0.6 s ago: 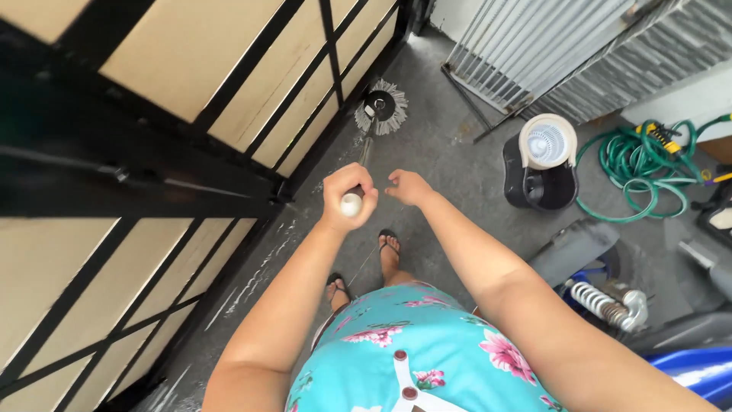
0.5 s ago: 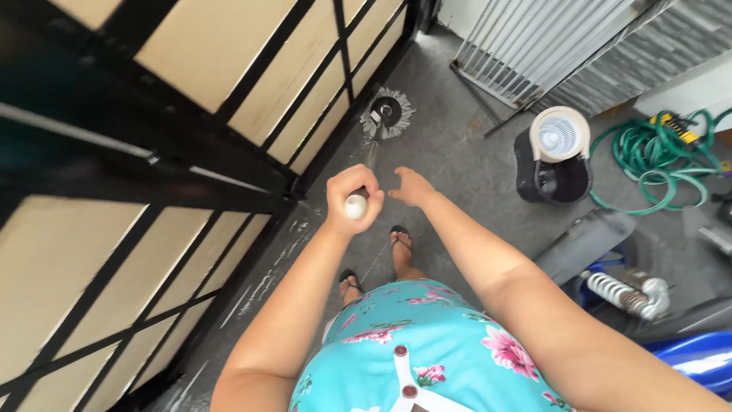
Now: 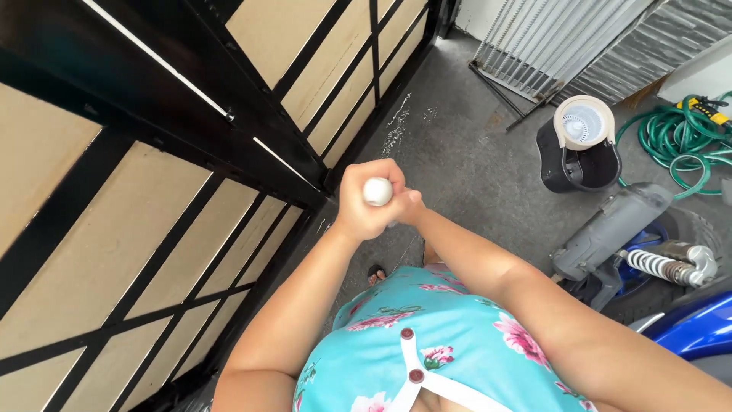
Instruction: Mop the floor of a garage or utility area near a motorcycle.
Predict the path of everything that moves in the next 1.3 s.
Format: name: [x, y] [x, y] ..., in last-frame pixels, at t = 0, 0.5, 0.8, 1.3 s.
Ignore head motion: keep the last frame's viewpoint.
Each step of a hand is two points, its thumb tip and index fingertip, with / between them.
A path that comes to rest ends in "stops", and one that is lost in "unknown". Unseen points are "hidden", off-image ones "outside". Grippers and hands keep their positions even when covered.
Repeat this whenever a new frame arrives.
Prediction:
spin mop with round white head: [377, 192] [433, 134] [456, 48] [469, 71]
left hand: [409, 193]/[394, 196] [466, 107]/[453, 99] [500, 40]/[492, 29] [503, 82]/[502, 71]
right hand: [368, 203]/[366, 186] [413, 129]/[411, 129] [444, 78]/[439, 74] [464, 145]/[467, 139]

